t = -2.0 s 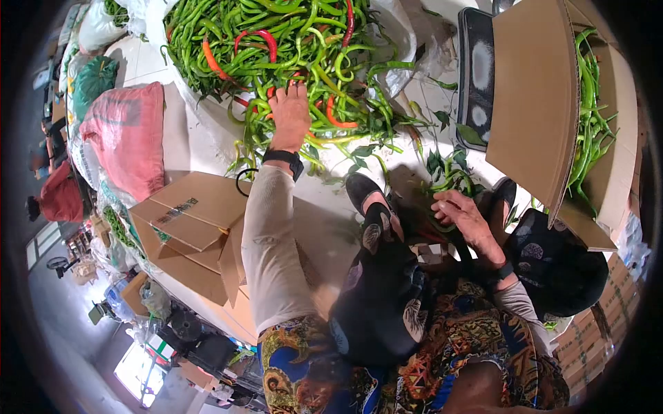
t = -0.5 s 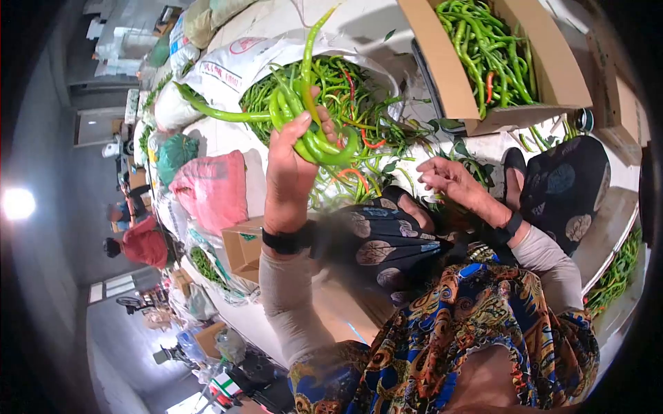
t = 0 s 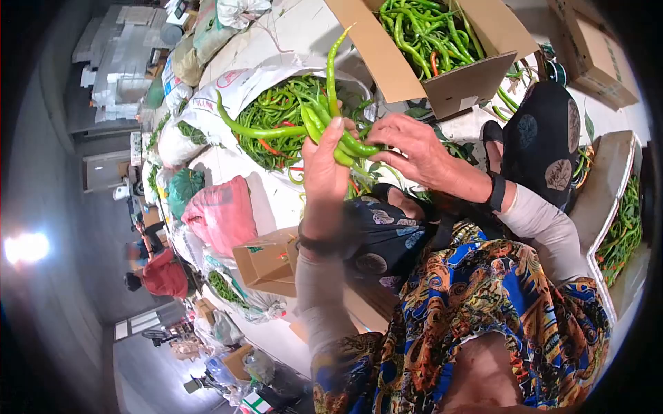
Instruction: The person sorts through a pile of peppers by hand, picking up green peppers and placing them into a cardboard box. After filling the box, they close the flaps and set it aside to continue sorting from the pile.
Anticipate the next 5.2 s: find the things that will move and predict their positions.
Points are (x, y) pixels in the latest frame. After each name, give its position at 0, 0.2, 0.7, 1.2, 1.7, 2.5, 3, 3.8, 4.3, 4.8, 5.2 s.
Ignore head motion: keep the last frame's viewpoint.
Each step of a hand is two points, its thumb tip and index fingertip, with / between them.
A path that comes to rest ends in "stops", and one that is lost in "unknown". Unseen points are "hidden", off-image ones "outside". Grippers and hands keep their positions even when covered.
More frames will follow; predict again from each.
bunch of green peppers: (327, 132) (329, 134) (315, 136) (313, 135) (315, 134) (308, 136) (323, 131) (316, 139) (308, 143) (339, 135) (321, 137)
curved green pepper: (359, 147) (364, 112) (413, 44) hidden hidden hidden hidden hidden hidden hidden hidden
long green pepper: hidden hidden hidden (317, 114) (335, 139) (375, 84) hidden hidden hidden hidden hidden
long yellow-green pepper: (331, 72) (348, 79) (331, 86) (331, 83) (337, 91) (330, 96) (349, 88) (379, 105) (377, 102) (385, 96) (421, 47)
left hand: (336, 122)/(336, 107) (343, 126)/(340, 115) (328, 130)/(326, 118) (324, 132)/(329, 118) (313, 129)/(325, 112) (323, 132)/(321, 123) (340, 130)/(335, 117) (339, 133)/(334, 124) (328, 134)/(327, 130) (368, 140)/(365, 133) (347, 137)/(348, 131)
right hand: (380, 156)/(373, 138) (399, 124)/(396, 112) (436, 49)/(418, 52) (382, 102)/(378, 104) (359, 171)/(378, 165) (409, 109)/(388, 118) (352, 119)/(350, 111) (377, 99)/(361, 103) (365, 97)/(366, 105) (374, 91)/(376, 100) (408, 17)/(409, 26)

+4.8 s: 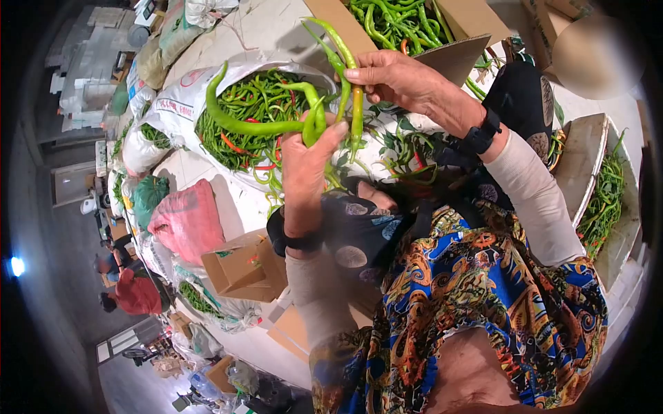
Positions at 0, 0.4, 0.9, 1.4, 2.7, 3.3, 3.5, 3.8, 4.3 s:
bunch of green peppers: (308, 122) (288, 124) (307, 122) (297, 122) (323, 11) hidden hidden hidden hidden
long yellow-green pepper: (355, 83) (394, 33) (408, 22) stops
pair of green peppers: hidden hidden hidden (347, 114) (431, 128) (442, 84) (396, 32) outside hidden
left hand: (340, 126)/(336, 119) (317, 123)/(318, 117) (338, 126)/(331, 113) (319, 115)/(331, 110) (350, 25)/(360, 37) (436, 116)/(425, 72) (406, 53)/(396, 39) outside (335, 53)/(338, 48)
right hand: (346, 73)/(348, 83) outside/(385, 7) (341, 85)/(340, 70) (337, 94)/(329, 105) (409, 93)/(390, 102) (447, 51)/(432, 56) (461, 50)/(452, 32) (436, 78)/(431, 56) (433, 82)/(428, 76)

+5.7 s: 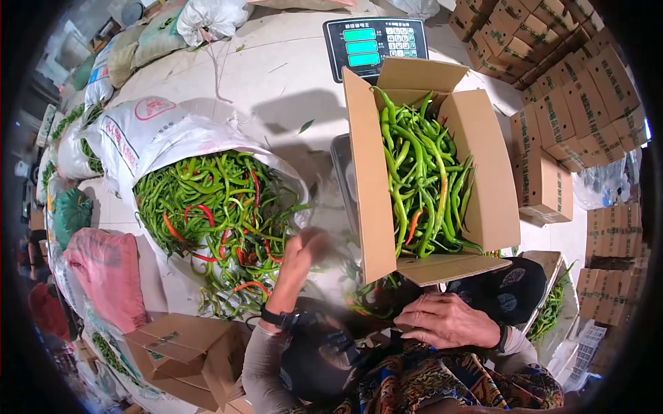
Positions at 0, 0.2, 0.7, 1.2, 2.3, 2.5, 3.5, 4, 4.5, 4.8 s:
bundle of long green peppers: hidden hidden hidden hidden (267, 305) (313, 297) (326, 285) (297, 299) (286, 292) (305, 289)
handful of green peppers: hidden hidden hidden hidden hidden hidden (225, 292) (211, 311) (285, 310) hidden
left hand: (321, 236)/(325, 233) (313, 260)/(317, 256) (286, 314)/(290, 313) (272, 282)/(268, 272) (279, 312)/(276, 308) (279, 302)/(269, 296) (230, 292)/(227, 292) (214, 311)/(211, 312) (295, 307)/(278, 296) (313, 317)/(301, 300)
right hand: (412, 337)/(401, 320) (413, 336)/(402, 319) (408, 331)/(394, 319) (392, 331)/(373, 319) (304, 313)/(305, 310) (306, 286)/(308, 290) (321, 290)/(322, 291) (294, 303)/(291, 303) (292, 284)/(286, 285) (310, 282)/(303, 281)

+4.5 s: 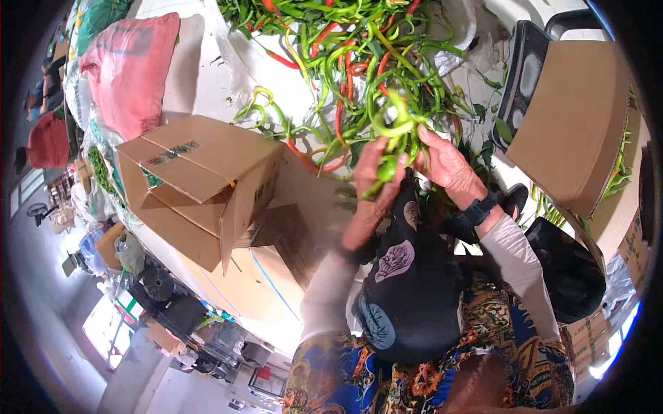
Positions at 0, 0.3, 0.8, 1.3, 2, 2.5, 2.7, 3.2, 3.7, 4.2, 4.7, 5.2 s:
bundle of long green peppers: (404, 132) (418, 141) (466, 147) (478, 157) (477, 167) (474, 173) (470, 175) (470, 172) (468, 173) (469, 172) (469, 175) (464, 179)
handful of curly green peppers: hidden hidden hidden (318, 114) (339, 82) (279, 120) (284, 126) (304, 56) (310, 63) (343, 80) (342, 80) (330, 58)
left hand: (405, 158)/(390, 132) (406, 179)/(410, 152) (327, 129)/(309, 133) (329, 122)/(328, 117) (353, 90)/(349, 85) (291, 127)/(288, 124) (300, 129)/(296, 128) (308, 61)/(305, 61) (312, 66)/(307, 59) (335, 82)/(336, 67) (330, 91)/(333, 76) (338, 67)/(328, 61)
right hand: (421, 127)/(404, 123) (432, 135)/(418, 128) (480, 146)/(464, 128) (489, 160)/(480, 139) (488, 165)/(478, 150) (483, 169)/(473, 158) (480, 171)/(472, 160) (479, 173)/(471, 166) (475, 175)/(469, 165) (475, 174)/(468, 166) (475, 176)/(467, 167) (471, 179)/(463, 168)

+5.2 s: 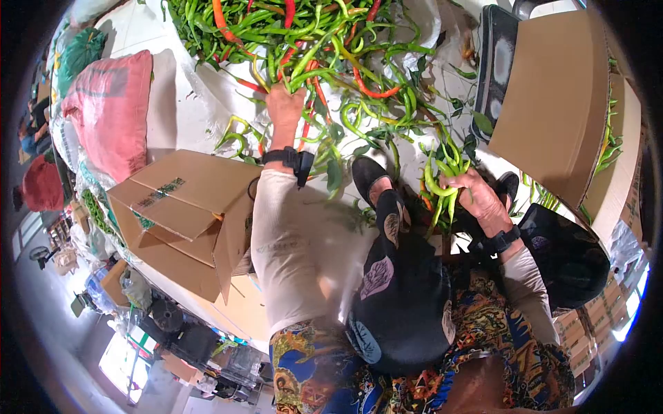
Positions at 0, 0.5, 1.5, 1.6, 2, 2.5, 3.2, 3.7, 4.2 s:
bundle of long green peppers: (444, 180) (450, 183) (509, 227) (523, 240) (568, 289) (539, 243) (564, 244) (551, 282) (526, 257)
handful of curly green peppers: (295, 79) (305, 75) (408, 132) (512, 204) (582, 313) (580, 287) hidden hidden hidden
curved light green pepper: hidden hidden hidden hidden hidden hidden (586, 224) (570, 249) (552, 227)
left hand: (305, 87)/(295, 82) (304, 86)/(294, 74) (396, 180)/(391, 99) (513, 278)/(493, 149) (576, 340)/(582, 283) (583, 298)/(589, 266) (518, 265)/(569, 254) (539, 311)/(556, 282) (538, 355)/(525, 336)
right hand: (451, 179)/(443, 169) (455, 179)/(447, 177) (518, 214)/(503, 208) (535, 231)/(518, 213) (582, 295)/(584, 250) (556, 235)/(547, 214) (569, 254)/(560, 242) (557, 273)/(551, 260) (548, 245)/(536, 233)

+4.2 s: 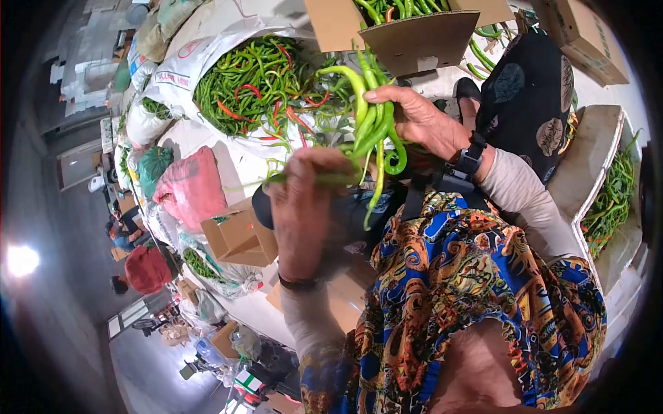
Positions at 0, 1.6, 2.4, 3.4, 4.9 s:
bundle of long green peppers: (373, 119) (363, 118) (370, 117) (387, 115) (376, 122)
single green pepper: hidden (387, 167) (229, 172) hidden hidden
curved light green pepper: (354, 83) (349, 69) (350, 85) (261, 110) (356, 118)
left hand: (304, 156)/(332, 161) (365, 168)/(378, 153) (255, 199)/(247, 184) (262, 117)/(263, 113) (347, 95)/(360, 104)
right hand: (371, 94)/(360, 99) (367, 82)/(347, 87) (370, 97)/(353, 101) (389, 91)/(363, 89) (371, 100)/(358, 106)

